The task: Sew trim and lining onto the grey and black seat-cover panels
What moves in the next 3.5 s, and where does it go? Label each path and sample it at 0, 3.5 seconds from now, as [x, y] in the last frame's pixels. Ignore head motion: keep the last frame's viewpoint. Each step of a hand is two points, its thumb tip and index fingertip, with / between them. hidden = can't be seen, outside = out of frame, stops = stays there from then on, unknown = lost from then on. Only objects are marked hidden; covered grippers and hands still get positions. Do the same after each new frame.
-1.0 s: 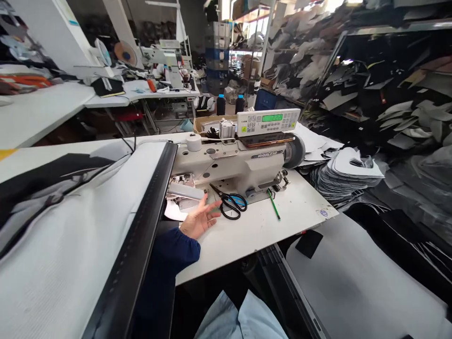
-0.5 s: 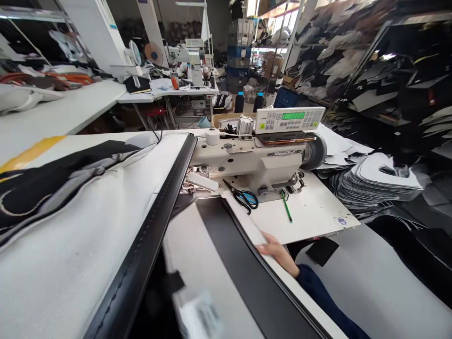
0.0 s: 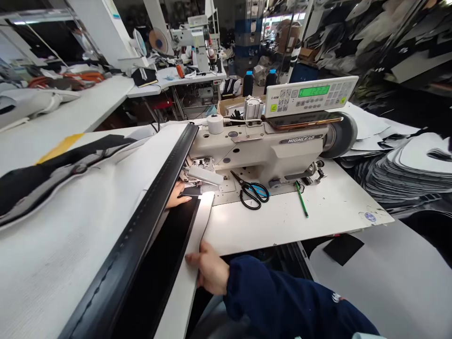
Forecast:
grey and black seat cover with white lining: [102, 226] [107, 214]
left hand: [192, 195]/[185, 195] [191, 210]/[195, 195]
right hand: [182, 257]/[186, 240] [177, 264]/[173, 260]

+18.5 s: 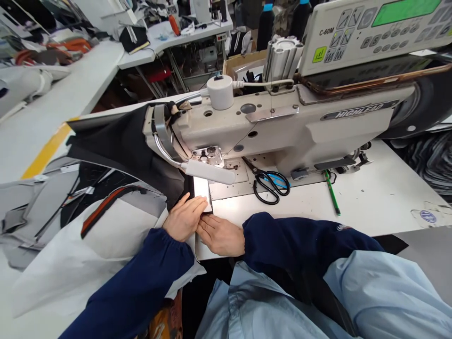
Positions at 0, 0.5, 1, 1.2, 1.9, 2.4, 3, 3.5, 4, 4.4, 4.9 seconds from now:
left hand: [195, 209]/[208, 203] [198, 207]/[209, 204] [197, 195]/[208, 190] [197, 195]/[207, 190] [193, 199]/[206, 192] [192, 197]/[207, 192] [192, 190]/[204, 188] [192, 192]/[204, 188] [195, 189]/[205, 188] [195, 190]/[205, 187] [196, 183]/[203, 179]
right hand: [201, 236]/[194, 226] [196, 242]/[194, 224] [198, 220]/[197, 211] [204, 218]/[197, 210] [202, 219]/[201, 207] [202, 220]/[202, 204] [203, 211]/[203, 197] [203, 211]/[204, 198] [208, 198]/[205, 197] stops

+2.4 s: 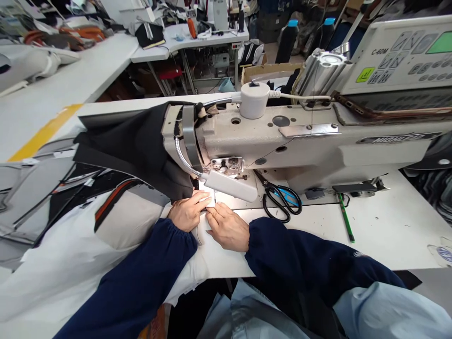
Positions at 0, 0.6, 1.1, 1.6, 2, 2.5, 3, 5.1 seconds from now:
grey and black seat cover with white lining: [95, 193] [99, 189] [100, 191] [100, 192] [100, 191] [91, 194] [88, 191] outside
left hand: [196, 205]/[212, 201] [196, 197]/[208, 195] [196, 199]/[208, 195] [199, 196]/[210, 196] [199, 197]/[210, 195] [201, 190]/[209, 186] [202, 189]/[209, 186] unknown
right hand: [204, 232]/[206, 214] [206, 222]/[207, 206] [206, 222]/[208, 207] [214, 209]/[210, 207] [214, 211]/[209, 205] [212, 209]/[210, 204] [212, 209]/[210, 203] [30, 304]/[41, 294]

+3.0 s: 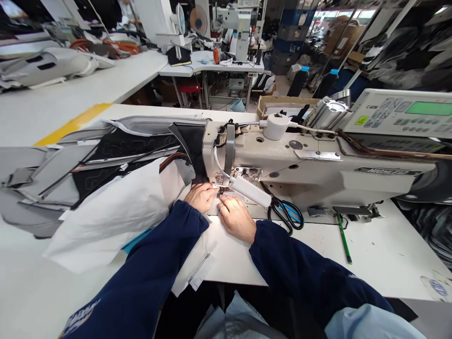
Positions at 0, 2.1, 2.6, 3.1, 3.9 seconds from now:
grey and black seat cover with white lining: [117, 179] outside outside outside [44, 282]
right hand: [220, 213]/[218, 208] [38, 280]/[48, 272] outside/[122, 331] unknown

